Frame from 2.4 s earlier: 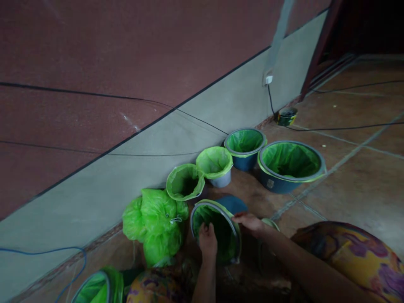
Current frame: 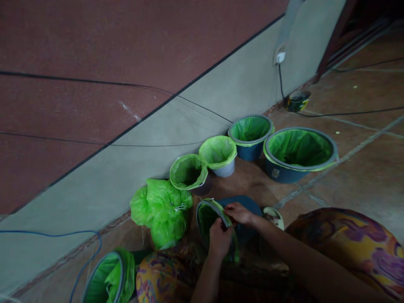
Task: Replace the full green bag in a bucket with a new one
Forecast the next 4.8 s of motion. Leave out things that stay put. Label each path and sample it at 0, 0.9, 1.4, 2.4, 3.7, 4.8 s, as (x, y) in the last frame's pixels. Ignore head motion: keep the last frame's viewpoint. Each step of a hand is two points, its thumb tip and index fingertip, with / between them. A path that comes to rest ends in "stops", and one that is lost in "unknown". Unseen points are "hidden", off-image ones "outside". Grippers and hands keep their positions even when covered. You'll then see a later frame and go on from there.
blue bucket with grey rim and handle: (226, 225) (218, 216) (221, 224) (220, 226) (221, 224) (218, 217)
green plastic liner bag: (211, 226) (210, 217) (211, 225) (208, 227) (211, 222) (204, 219)
left hand: (230, 228)/(231, 224) (223, 246)/(228, 242) (220, 220)/(219, 222) (223, 219)/(224, 220) (228, 239)/(231, 235) (217, 210)/(217, 212)
right hand: (222, 212)/(225, 216) (223, 206)/(231, 212) (221, 212)/(225, 215) (221, 211)/(224, 213) (224, 202)/(228, 208) (221, 215)/(222, 218)

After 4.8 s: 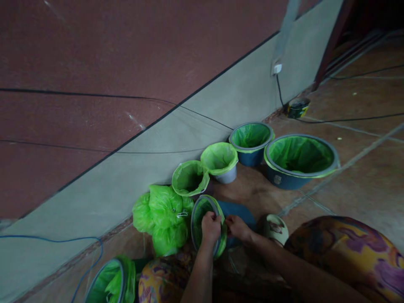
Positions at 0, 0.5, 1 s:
left hand: (219, 217)/(219, 219) (223, 223)/(224, 224) (225, 224)/(226, 224)
right hand: (223, 222)/(225, 226) (225, 215)/(225, 217) (223, 219)/(226, 221)

